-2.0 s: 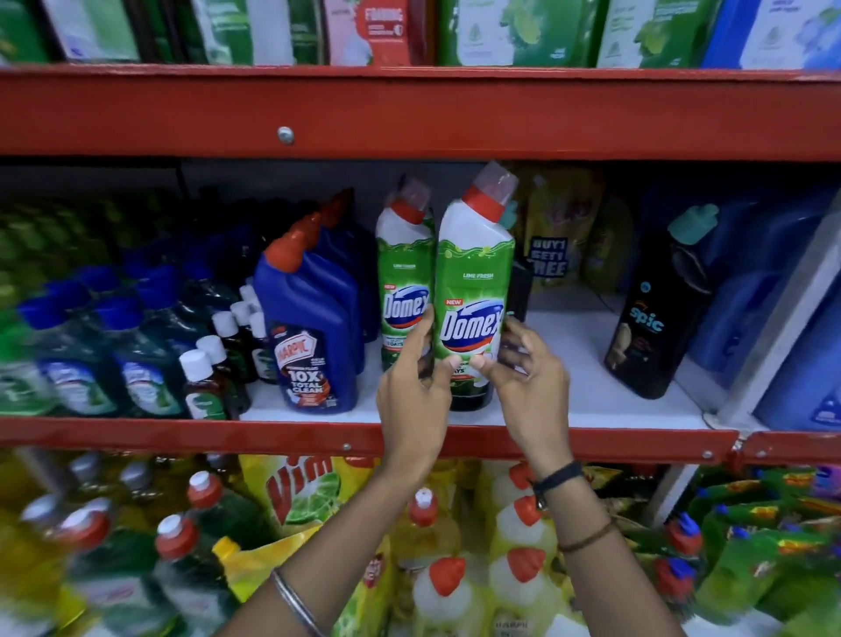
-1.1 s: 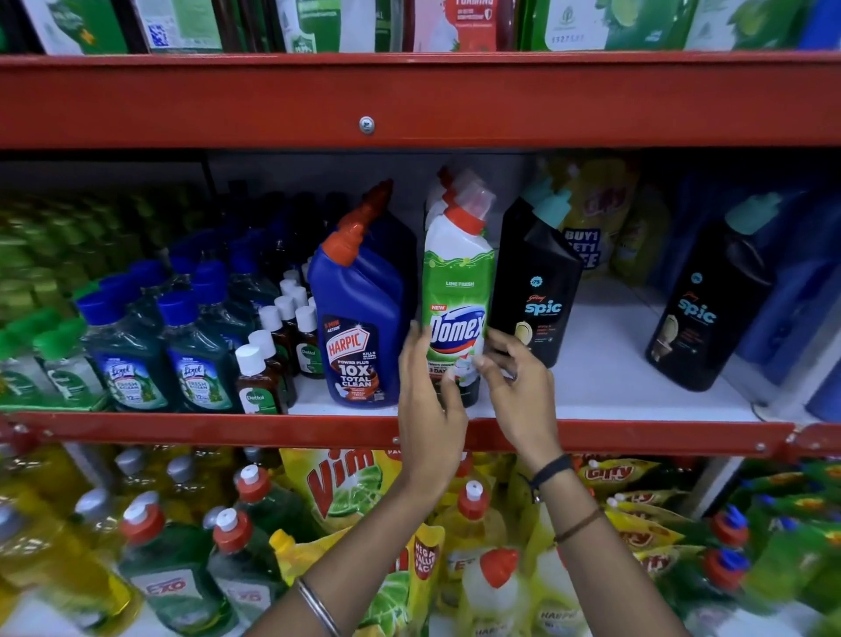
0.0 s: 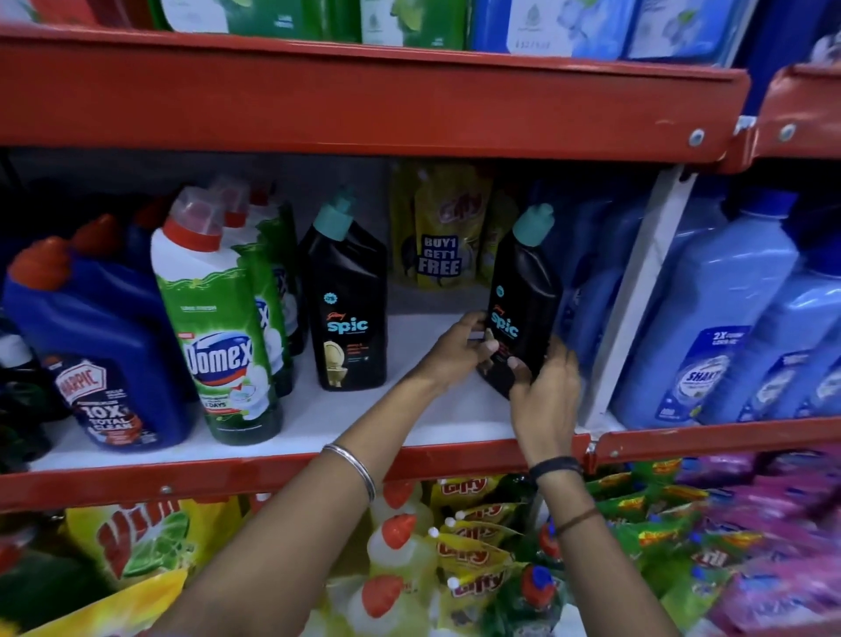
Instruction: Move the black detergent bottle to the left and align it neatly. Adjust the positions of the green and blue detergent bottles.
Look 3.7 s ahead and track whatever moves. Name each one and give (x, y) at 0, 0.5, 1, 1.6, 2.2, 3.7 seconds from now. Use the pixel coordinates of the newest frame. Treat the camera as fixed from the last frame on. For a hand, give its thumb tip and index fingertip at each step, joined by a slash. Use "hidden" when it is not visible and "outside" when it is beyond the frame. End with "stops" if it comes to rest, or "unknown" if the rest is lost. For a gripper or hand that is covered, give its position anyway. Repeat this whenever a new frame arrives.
black Spic bottle with teal cap: (520, 309) (424, 311) (330, 331) (324, 338) (324, 342) (289, 344)
left hand: (491, 347)/(488, 323) (400, 359)/(387, 308) (309, 376)/(282, 327) (316, 384)/(277, 327) (315, 386)/(280, 331) (125, 405)/(162, 357)
right hand: (521, 363)/(546, 333) (436, 370)/(450, 329) (363, 386)/(368, 337) (366, 370)/(375, 341) (378, 374)/(372, 350) (213, 406)/(232, 370)

